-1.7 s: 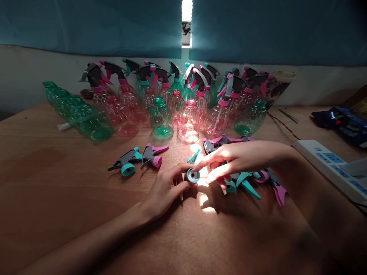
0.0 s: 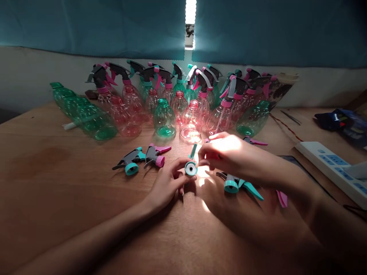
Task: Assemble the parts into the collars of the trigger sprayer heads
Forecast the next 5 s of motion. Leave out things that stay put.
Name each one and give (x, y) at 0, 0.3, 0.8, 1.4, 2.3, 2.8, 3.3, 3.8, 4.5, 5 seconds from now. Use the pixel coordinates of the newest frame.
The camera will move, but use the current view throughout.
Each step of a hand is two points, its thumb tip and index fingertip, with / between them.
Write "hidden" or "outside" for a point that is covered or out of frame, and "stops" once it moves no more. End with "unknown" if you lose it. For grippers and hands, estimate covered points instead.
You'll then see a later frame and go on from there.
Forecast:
small white round gasket: (191, 169) (193, 172) (193, 172) (192, 173) (192, 171) (190, 167) (190, 168) (192, 173) (195, 170) (193, 155)
left hand: (197, 178)/(196, 165) (197, 180)/(198, 168) (197, 180)/(197, 167) (196, 181)/(198, 168) (197, 179)/(196, 166) (192, 175)/(192, 165) (190, 175)/(193, 164) (188, 179)/(195, 166) (192, 178)/(196, 168) (193, 176)/(193, 166)
right hand: (205, 161)/(208, 170) (201, 170)/(196, 169) (198, 169)/(195, 173) (198, 173)/(197, 173) (201, 174)/(192, 170) (198, 174)/(190, 169) (198, 175)/(189, 168) (195, 170)/(193, 168) (197, 170)/(197, 173) (196, 159)/(192, 154)

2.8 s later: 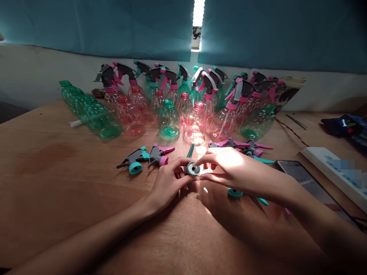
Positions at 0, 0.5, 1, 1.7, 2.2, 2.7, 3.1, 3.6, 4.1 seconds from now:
small white round gasket: (194, 168) (194, 169) (196, 174) (199, 171) (199, 156) (199, 163) (197, 174) stops
left hand: (196, 176)/(196, 166) (194, 176)/(197, 165) (191, 180)/(199, 167) (196, 179)/(200, 169) (197, 177)/(197, 167) (199, 181)/(199, 169) (200, 182)/(202, 168) (202, 184)/(203, 168) (201, 183)/(203, 172)
right hand: (202, 175)/(195, 170) (203, 176)/(194, 169) (199, 172)/(197, 169) (201, 171)/(202, 175) (202, 160)/(197, 155) (199, 167)/(192, 160) (196, 175)/(201, 175) (203, 166)/(208, 165) (206, 173)/(204, 172)

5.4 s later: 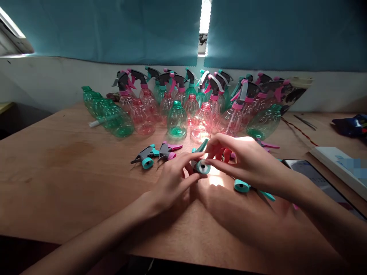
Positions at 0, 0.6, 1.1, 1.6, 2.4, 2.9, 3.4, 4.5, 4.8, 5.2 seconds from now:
teal and gray trigger sprayer head: (201, 164) (162, 176) (162, 164) stops
pink and gray trigger sprayer head: (223, 148) (223, 148) (223, 148) (224, 150) (205, 165) (203, 163) (202, 161) (210, 167) (209, 165) (206, 162)
small white round gasket: hidden hidden hidden hidden (210, 167) (206, 163) (205, 162) (212, 168) (213, 163) (216, 157)
left hand: (199, 175)/(204, 158) (154, 188)/(166, 181) (203, 170)/(205, 163) (230, 156)/(231, 149) (208, 173)/(213, 162) (208, 170)/(207, 160) (206, 168)/(207, 157) (208, 173)/(209, 174) (208, 173)/(209, 171) (210, 170)/(211, 164)
right hand: (208, 164)/(208, 160) (214, 151)/(215, 149) (249, 126)/(247, 122) (243, 145)/(241, 141) (226, 155)/(224, 155) (218, 171)/(222, 173) (211, 172)/(219, 178) (212, 176)/(211, 170) (207, 173)/(209, 171) (205, 168)/(210, 169)

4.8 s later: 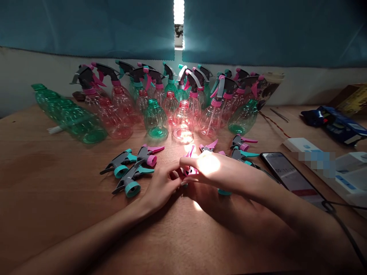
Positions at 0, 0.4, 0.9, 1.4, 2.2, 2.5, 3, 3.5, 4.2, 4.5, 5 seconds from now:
small white round gasket: (193, 168) (194, 161) (197, 152) (192, 166) (189, 164) (189, 168) (191, 170) stops
left hand: (189, 178)/(190, 175) (190, 175)/(191, 167) (190, 175)/(191, 163) (189, 176)/(192, 165) (190, 177)/(193, 165) (189, 178)/(193, 165) (191, 180)/(194, 165) (190, 180)/(193, 165) (190, 179)/(193, 165) (189, 180)/(194, 165) (189, 180)/(192, 168)
right hand: (186, 179)/(188, 176) (183, 175)/(189, 175) (200, 157)/(201, 159) (188, 164)/(195, 178) (186, 165)/(192, 174) (187, 171)/(200, 166) (198, 165)/(193, 159) (199, 166)/(187, 156) (201, 167)/(183, 155) (202, 169)/(187, 161) (201, 169)/(189, 169)

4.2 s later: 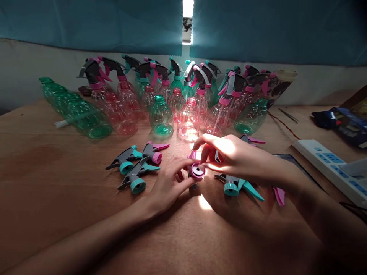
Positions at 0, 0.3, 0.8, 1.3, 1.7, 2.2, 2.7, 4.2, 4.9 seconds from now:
pink and gray trigger sprayer head: (197, 170) (197, 170) (197, 171) (194, 169) (196, 171) (196, 169) (195, 166) (136, 152) (146, 142)
small white round gasket: (198, 170) (199, 170) (199, 171) (199, 171) (198, 170) (198, 170) (196, 167) (137, 152) (146, 144)
left hand: (196, 178)/(199, 164) (195, 178)/(200, 164) (195, 178)/(198, 167) (191, 175)/(198, 163) (191, 174)/(195, 179) (194, 176)/(201, 172) (192, 173)/(199, 161) (132, 166)/(139, 150) (209, 166)/(212, 164)
right hand: (209, 166)/(191, 153) (210, 168)/(195, 159) (209, 168)/(197, 167) (203, 171)/(184, 137) (196, 171)/(183, 128) (204, 169)/(184, 139) (199, 165)/(188, 145) (197, 165)/(191, 147) (252, 123)/(258, 145)

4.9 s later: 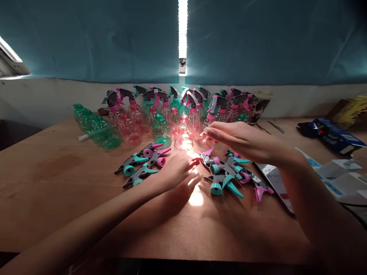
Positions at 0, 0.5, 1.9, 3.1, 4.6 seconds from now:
pink and gray trigger sprayer head: (210, 161) hidden (189, 177) (190, 179) (187, 174)
small white round gasket: hidden hidden (189, 178) hidden (187, 155)
right hand: (206, 132)/(220, 147) (219, 149)/(219, 151) (191, 171)/(193, 184) (189, 170)/(188, 175) (189, 158)/(179, 155)

